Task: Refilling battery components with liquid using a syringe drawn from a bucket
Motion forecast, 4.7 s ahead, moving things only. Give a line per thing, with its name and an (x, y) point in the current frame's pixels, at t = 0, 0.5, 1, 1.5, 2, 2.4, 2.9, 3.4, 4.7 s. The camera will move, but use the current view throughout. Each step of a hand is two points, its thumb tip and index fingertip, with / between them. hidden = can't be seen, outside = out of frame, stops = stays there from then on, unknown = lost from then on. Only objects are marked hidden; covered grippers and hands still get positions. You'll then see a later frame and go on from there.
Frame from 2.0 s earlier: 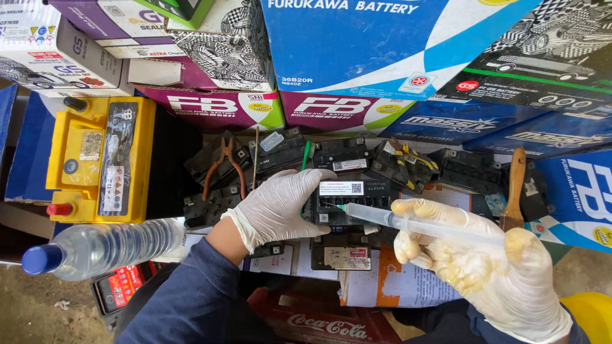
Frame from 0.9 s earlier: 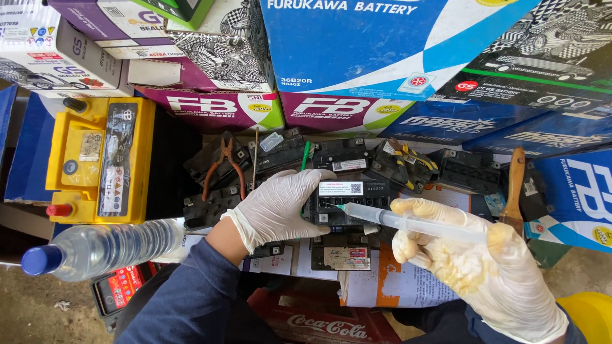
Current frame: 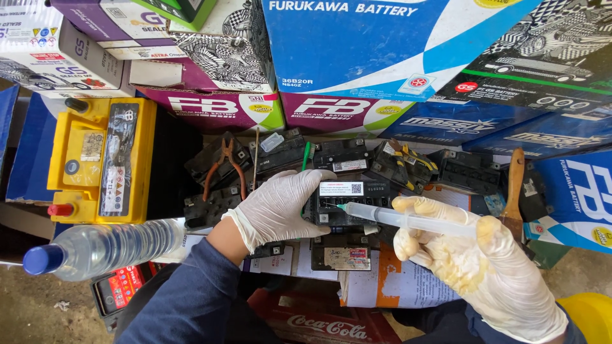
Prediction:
clear plastic syringe with green needle hub: (405, 221) (403, 220) (401, 220) (397, 219) (394, 221) (392, 220) (389, 220) (386, 220) (381, 219)
right hand: (488, 216)/(400, 205) (478, 214)/(399, 205) (473, 218)/(401, 202) (466, 222)/(399, 204) (458, 224)/(395, 209) (454, 220)/(395, 207) (449, 223)/(394, 209) (444, 222)/(395, 209) (430, 224)/(395, 213)

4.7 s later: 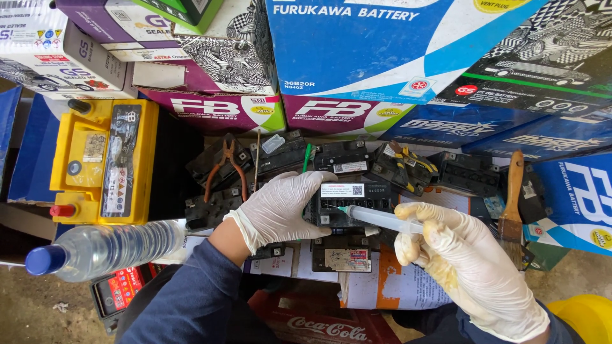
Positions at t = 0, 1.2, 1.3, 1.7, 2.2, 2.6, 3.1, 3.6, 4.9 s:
clear plastic syringe with green needle hub: (382, 220) (392, 202) (403, 200) (388, 185) (381, 156) (375, 154) (374, 154) (400, 174) (385, 184)
right hand: (431, 224)/(396, 214) (433, 197)/(410, 177) (432, 189)/(409, 168) (414, 157)/(391, 141) (400, 133)/(376, 126) (395, 137)/(371, 139) (397, 144)/(371, 141) (460, 158)/(397, 166) (400, 164)/(374, 177)

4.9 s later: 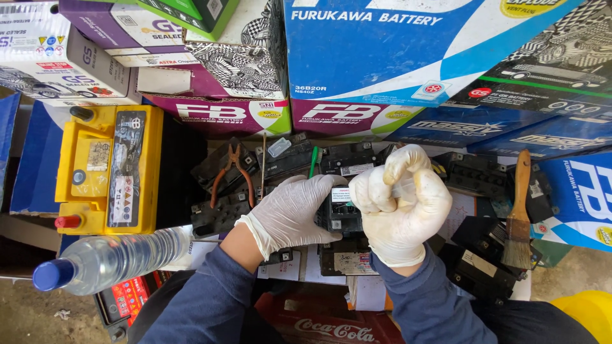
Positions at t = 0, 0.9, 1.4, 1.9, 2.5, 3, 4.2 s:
clear plastic syringe with green needle hub: (404, 189) (500, 295) outside outside outside outside outside
left hand: (338, 239)/(345, 184) (352, 270)/(343, 184) outside outside outside outside outside
right hand: (418, 169)/(392, 182) (463, 280)/(521, 275) outside outside outside outside outside

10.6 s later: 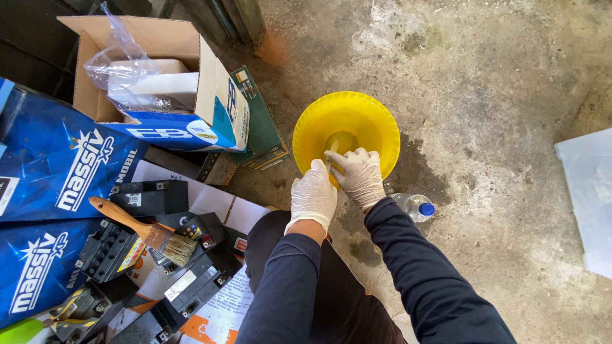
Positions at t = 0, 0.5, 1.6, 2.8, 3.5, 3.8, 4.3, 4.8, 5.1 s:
clear plastic syringe with green needle hub: (331, 157) (331, 157) (295, 191) outside outside outside outside outside outside
left hand: (326, 182)/(323, 174) (326, 182)/(322, 176) (264, 263)/(243, 232) outside outside outside outside outside outside
right hand: (330, 168)/(328, 155) (331, 168)/(328, 155) (294, 195)/(285, 180) outside outside outside outside outside outside

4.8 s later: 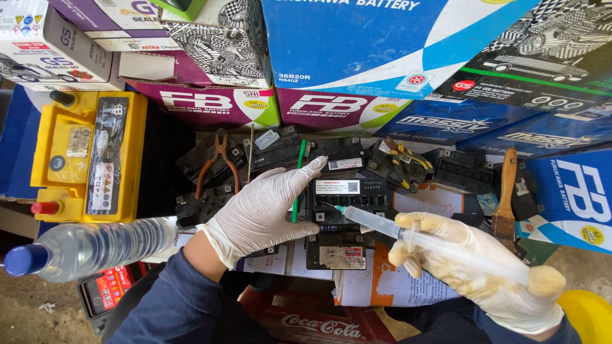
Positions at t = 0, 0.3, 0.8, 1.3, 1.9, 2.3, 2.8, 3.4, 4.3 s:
right hand: (555, 277)/(407, 221) (551, 261)/(399, 210) (564, 277)/(395, 219) (549, 281)/(396, 227) (553, 270)/(404, 223) (549, 270)/(402, 225) (544, 281)/(405, 226) (551, 280)/(405, 227) (536, 264)/(405, 225)

